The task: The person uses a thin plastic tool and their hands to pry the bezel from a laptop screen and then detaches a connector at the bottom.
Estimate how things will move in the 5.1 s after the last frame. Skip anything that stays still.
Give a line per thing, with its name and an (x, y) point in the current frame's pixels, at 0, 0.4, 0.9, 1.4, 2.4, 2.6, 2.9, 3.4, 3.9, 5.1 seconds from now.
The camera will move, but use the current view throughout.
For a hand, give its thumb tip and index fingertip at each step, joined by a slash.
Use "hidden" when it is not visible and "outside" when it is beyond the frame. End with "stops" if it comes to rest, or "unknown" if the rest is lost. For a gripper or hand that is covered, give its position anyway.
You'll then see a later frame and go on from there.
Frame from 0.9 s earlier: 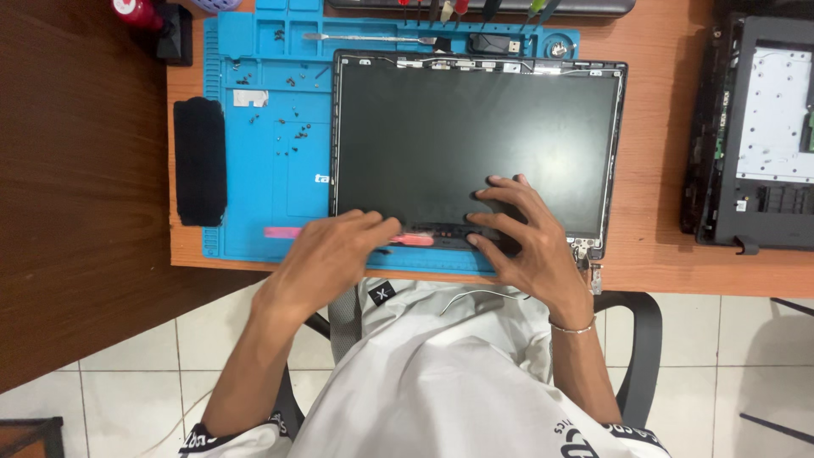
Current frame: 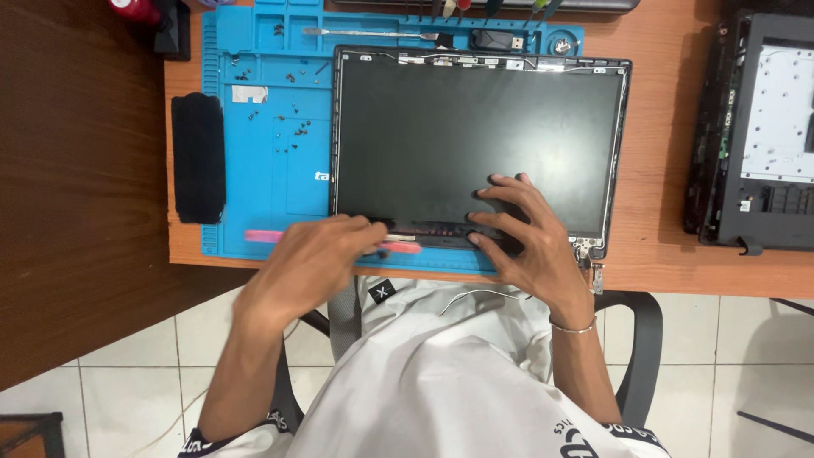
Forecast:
pink plastic toothbrush: (333, 242) (337, 243) (308, 247) (302, 246) (280, 244) (290, 248) (308, 230) (357, 230) (377, 221) (333, 236)
left hand: (356, 246)/(379, 242) (355, 250)/(382, 235) (328, 249)/(347, 249) (318, 249)/(337, 251) (295, 252)/(316, 246) (302, 257)/(329, 243) (322, 234)/(335, 236) (370, 242)/(394, 225) (394, 239)/(411, 216) (352, 242)/(377, 235)
right hand: (474, 239)/(471, 219) (473, 239)/(471, 219) (472, 238)/(469, 218) (473, 237)/(470, 219) (473, 239)/(469, 219) (473, 237)/(469, 219) (475, 240)/(471, 220) (492, 239)/(490, 219) (497, 238)/(495, 220) (499, 240)/(495, 222)

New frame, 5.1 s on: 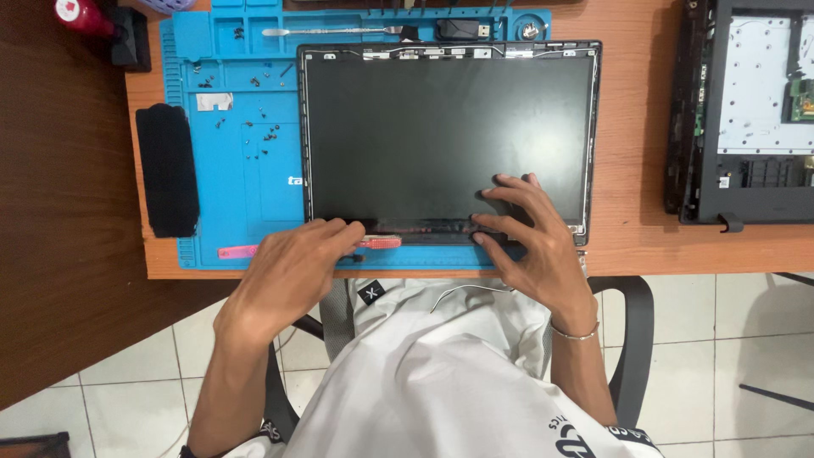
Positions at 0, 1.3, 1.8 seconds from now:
pink plastic toothbrush: (310, 247) (369, 238) (389, 234)
left hand: (331, 251)/(356, 242) (392, 239)/(402, 222) (408, 241)/(422, 224)
right hand: (479, 238)/(473, 221) (519, 234)/(517, 214) (529, 236)/(527, 216)

